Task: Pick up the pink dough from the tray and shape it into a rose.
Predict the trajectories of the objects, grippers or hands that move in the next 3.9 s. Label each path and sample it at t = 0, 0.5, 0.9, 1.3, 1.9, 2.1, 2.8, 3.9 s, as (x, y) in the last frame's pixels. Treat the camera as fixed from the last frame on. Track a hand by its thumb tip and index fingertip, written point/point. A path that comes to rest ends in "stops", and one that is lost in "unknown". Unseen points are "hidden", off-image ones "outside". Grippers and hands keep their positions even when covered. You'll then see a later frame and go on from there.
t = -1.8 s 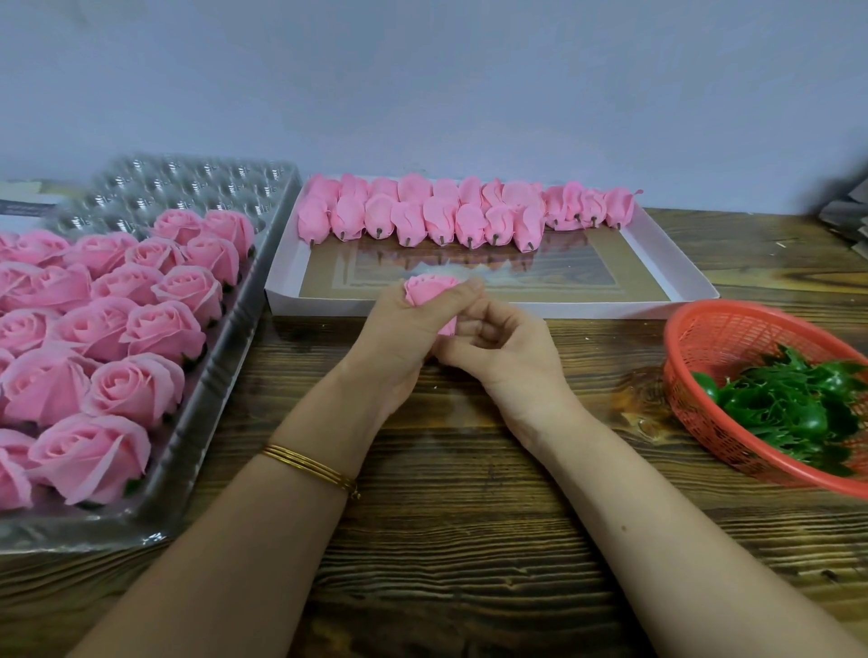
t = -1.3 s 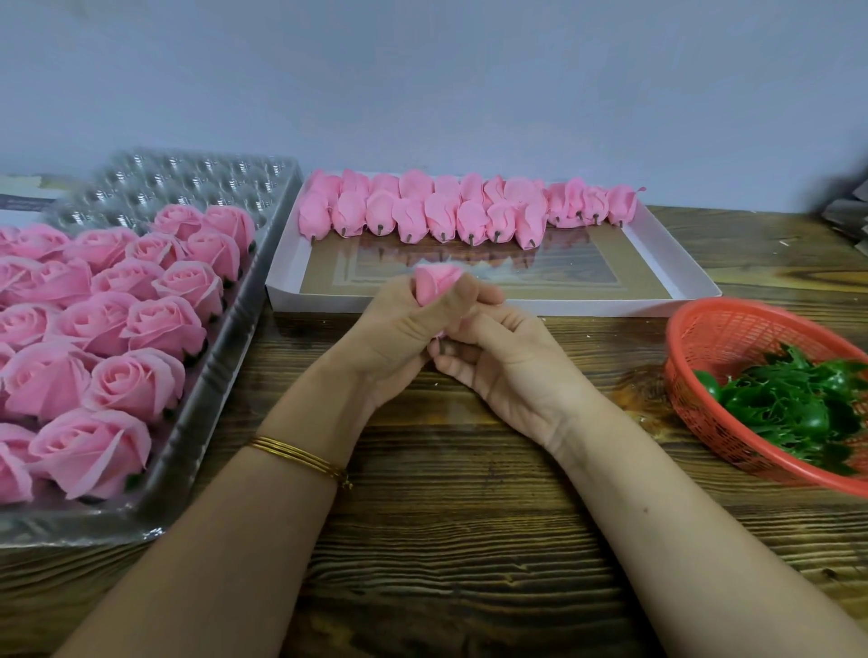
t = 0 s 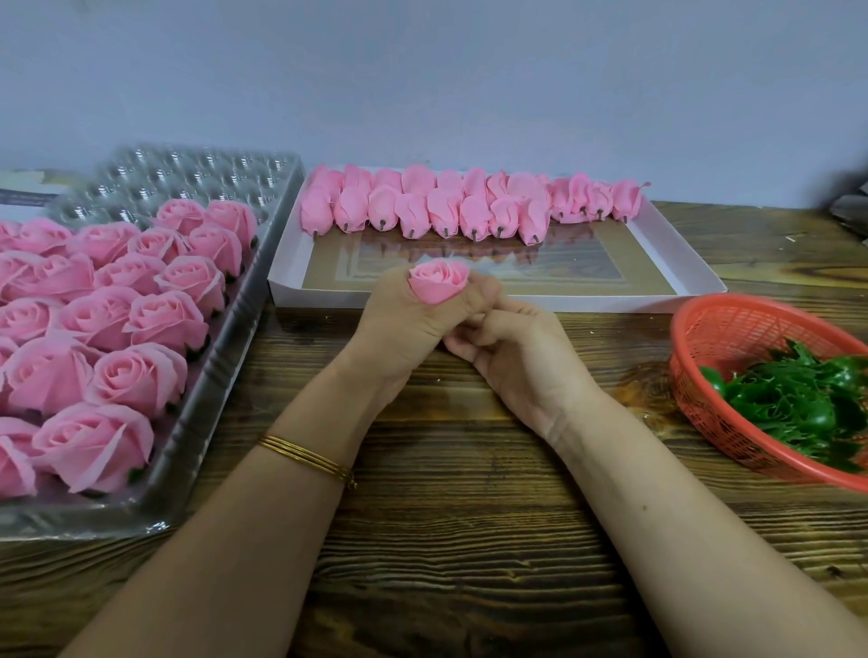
pink dough rose: (438, 281) (451, 295) (458, 303) (457, 304) (460, 303) (460, 304) (461, 301) (447, 291)
left hand: (493, 289)/(488, 295) (499, 307)/(469, 317) (493, 312)/(480, 312) (496, 307)/(486, 300) (493, 305)/(485, 303) (488, 305)/(482, 305) (504, 302)/(490, 313) (488, 292)/(464, 315)
right hand: (464, 341)/(433, 306) (472, 289)/(469, 280) (453, 297)/(459, 288) (458, 302)/(454, 295) (459, 302)/(459, 299) (459, 304)/(461, 300) (485, 284)/(467, 283) (510, 281)/(507, 269)

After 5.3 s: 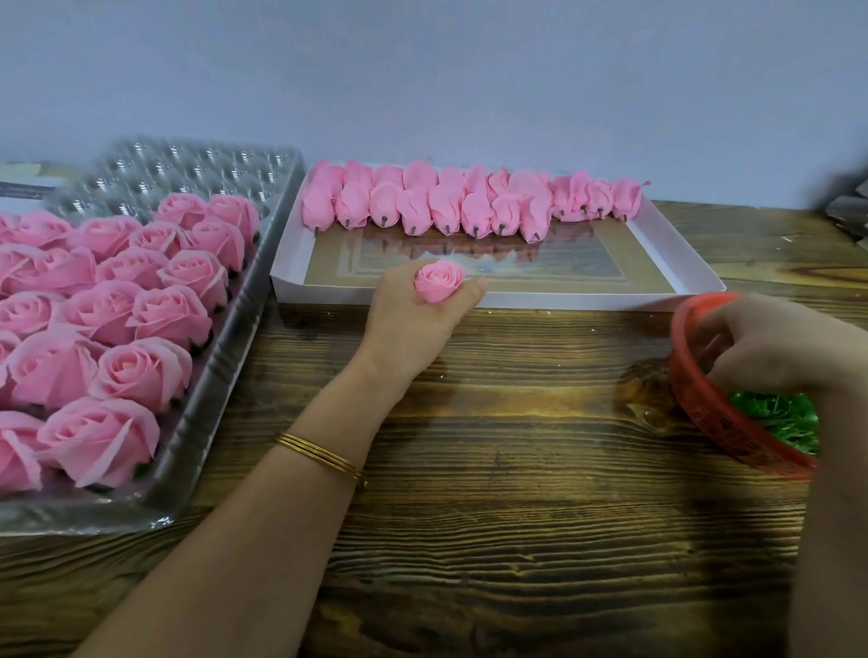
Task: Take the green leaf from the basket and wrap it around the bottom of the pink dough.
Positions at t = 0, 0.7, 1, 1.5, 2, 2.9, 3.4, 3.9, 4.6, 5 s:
pink dough rose: (439, 281) (439, 281) (438, 281) (437, 280) (437, 279) (423, 267) (423, 266) (438, 274) stops
green leaf calyx: hidden (708, 350) (715, 343) (725, 297) (573, 277) (474, 325) (457, 330) (463, 326) (462, 321) (464, 318)
left hand: (481, 282)/(459, 298) (481, 282)/(459, 305) (481, 281)/(461, 301) (482, 280)/(463, 297) (481, 272)/(461, 304) (459, 246)/(471, 293) (462, 240)/(472, 288) (477, 252)/(481, 299) (477, 253)/(495, 282) (479, 253)/(506, 277)
right hand: (708, 393)/(670, 370) (707, 362)/(672, 345) (695, 374)/(681, 343) (681, 316)/(693, 294) (541, 301)/(549, 268) (450, 349)/(460, 322) (430, 353)/(461, 324) (423, 343)/(449, 301) (444, 345)/(454, 301) (444, 346)/(457, 302)

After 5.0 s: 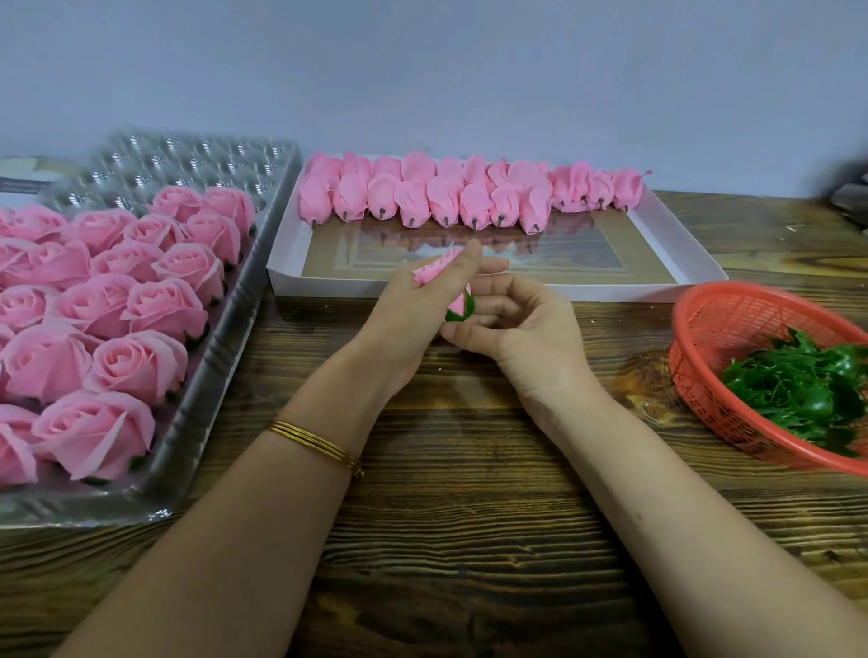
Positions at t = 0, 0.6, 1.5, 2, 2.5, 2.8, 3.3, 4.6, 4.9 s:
pink dough rose: (438, 269) (441, 272) (451, 277) (455, 278) (462, 278) (472, 272) (458, 280) (462, 290) (468, 303)
left hand: (477, 244)/(504, 268) (480, 248)/(512, 262) (490, 255)/(523, 262) (495, 273)/(513, 261) (518, 299)/(506, 289) (522, 299)/(505, 286) (511, 304)/(509, 286) (511, 300)/(504, 289) (511, 316)/(518, 310)
right hand: (441, 338)/(455, 294) (456, 332)/(456, 294) (447, 337)/(453, 295) (444, 338)/(450, 297) (454, 327)/(460, 287) (463, 315)/(474, 280) (450, 332)/(495, 284) (478, 264)/(479, 254) (468, 267)/(461, 268)

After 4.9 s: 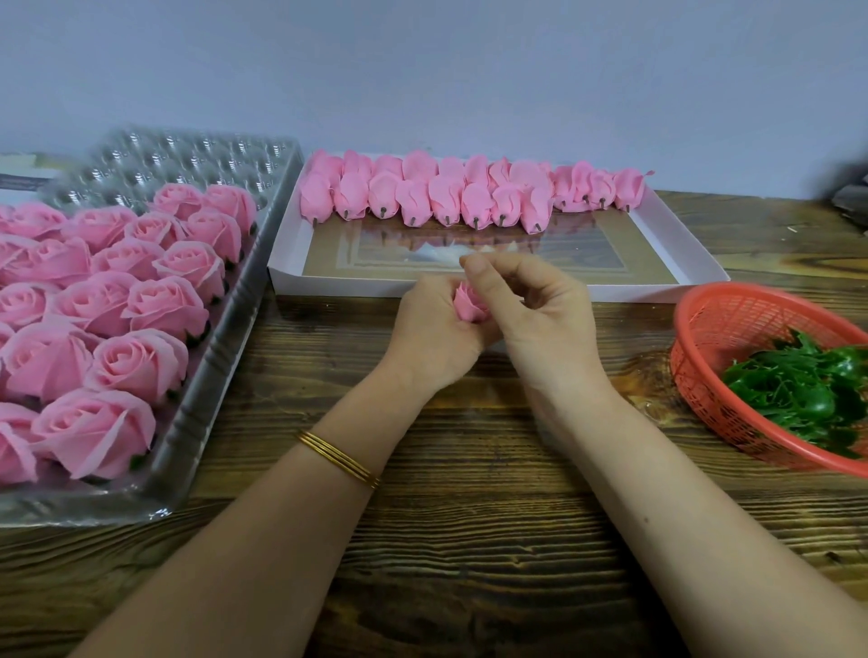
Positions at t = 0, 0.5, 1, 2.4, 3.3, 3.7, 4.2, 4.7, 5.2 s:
pink dough rose: (469, 303) (489, 295) (485, 292) (474, 306) (487, 289) (477, 289) (481, 290) (490, 314) (494, 300)
left hand: (513, 316)/(519, 309) (490, 300)/(500, 311) (489, 298)/(493, 322) (481, 298)/(483, 327) (488, 288)/(495, 313) (487, 291)/(489, 317) (526, 336)/(497, 330) (542, 373)/(515, 351) (533, 367)/(528, 333)
right hand: (470, 266)/(463, 267) (453, 275)/(454, 266) (440, 291)/(449, 269) (480, 257)/(451, 283) (450, 276)/(454, 259) (436, 283)/(459, 314) (539, 245)/(502, 236) (494, 298)/(465, 287) (473, 328)/(452, 288)

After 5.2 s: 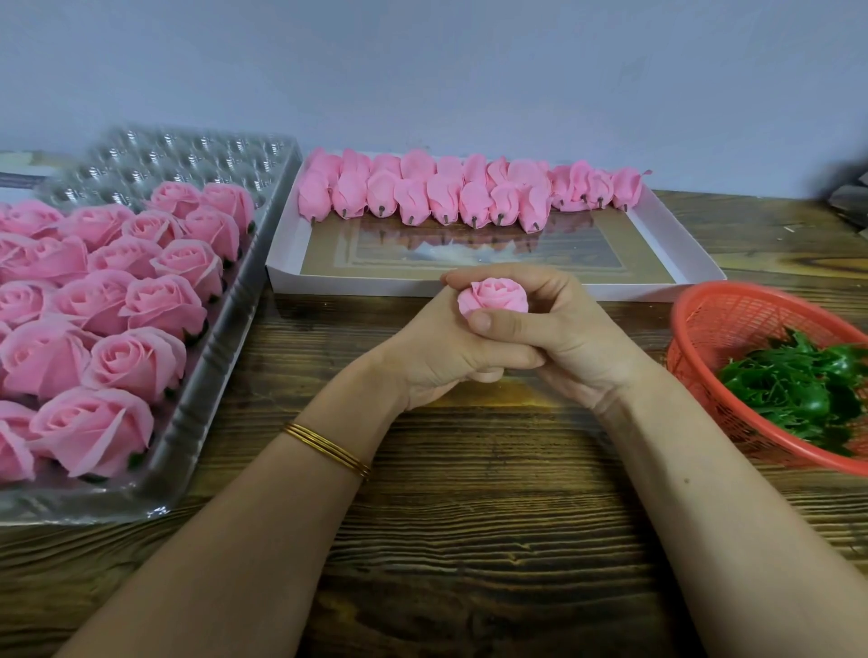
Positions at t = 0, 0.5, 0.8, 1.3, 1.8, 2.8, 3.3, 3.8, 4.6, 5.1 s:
pink dough rose: (492, 298) (489, 299) (491, 311) (498, 317) (502, 325) (487, 298) (477, 297) (462, 289) (475, 295) (480, 300)
left hand: (531, 366)/(526, 332) (529, 356)/(506, 337) (525, 361)/(506, 346) (539, 371)/(509, 361) (533, 379)/(510, 371) (523, 351)/(501, 342) (514, 342)/(511, 326) (510, 327)/(510, 313) (507, 335)/(499, 320) (506, 338)/(492, 325)
right hand: (471, 327)/(451, 286) (504, 310)/(469, 270) (481, 303)/(476, 274) (491, 310)/(485, 279) (493, 324)/(485, 308) (507, 273)/(463, 261) (483, 275)/(471, 263) (467, 280)/(458, 262) (495, 256)/(483, 266) (489, 280)/(475, 291)

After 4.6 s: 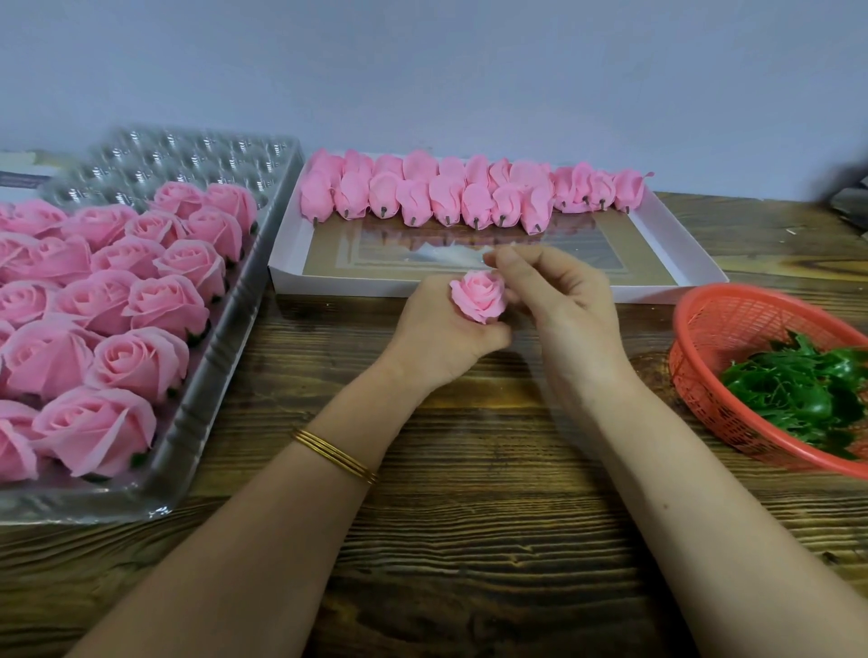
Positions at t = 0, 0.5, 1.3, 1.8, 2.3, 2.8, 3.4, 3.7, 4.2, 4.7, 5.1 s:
pink dough rose: (477, 296) (482, 301) (486, 301) (475, 308) (489, 296) (487, 305) (502, 310) (498, 303) (487, 297) (461, 280) (436, 253)
left hand: (509, 336)/(501, 321) (508, 339)/(494, 326) (511, 343)/(500, 328) (512, 331)/(521, 321) (500, 312)/(513, 322) (508, 350)/(489, 339) (517, 364)/(524, 331) (518, 362)/(527, 324) (526, 350)/(522, 330) (517, 320)/(515, 305) (506, 280)/(496, 274)
right hand: (498, 258)/(486, 267) (491, 281)/(478, 292) (501, 270)/(485, 285) (471, 263)/(448, 276) (450, 288)/(449, 267) (498, 272)/(492, 260) (458, 322)/(454, 302) (457, 313)/(445, 290) (457, 301)/(437, 268) (489, 301)/(451, 267) (479, 334)/(476, 265)

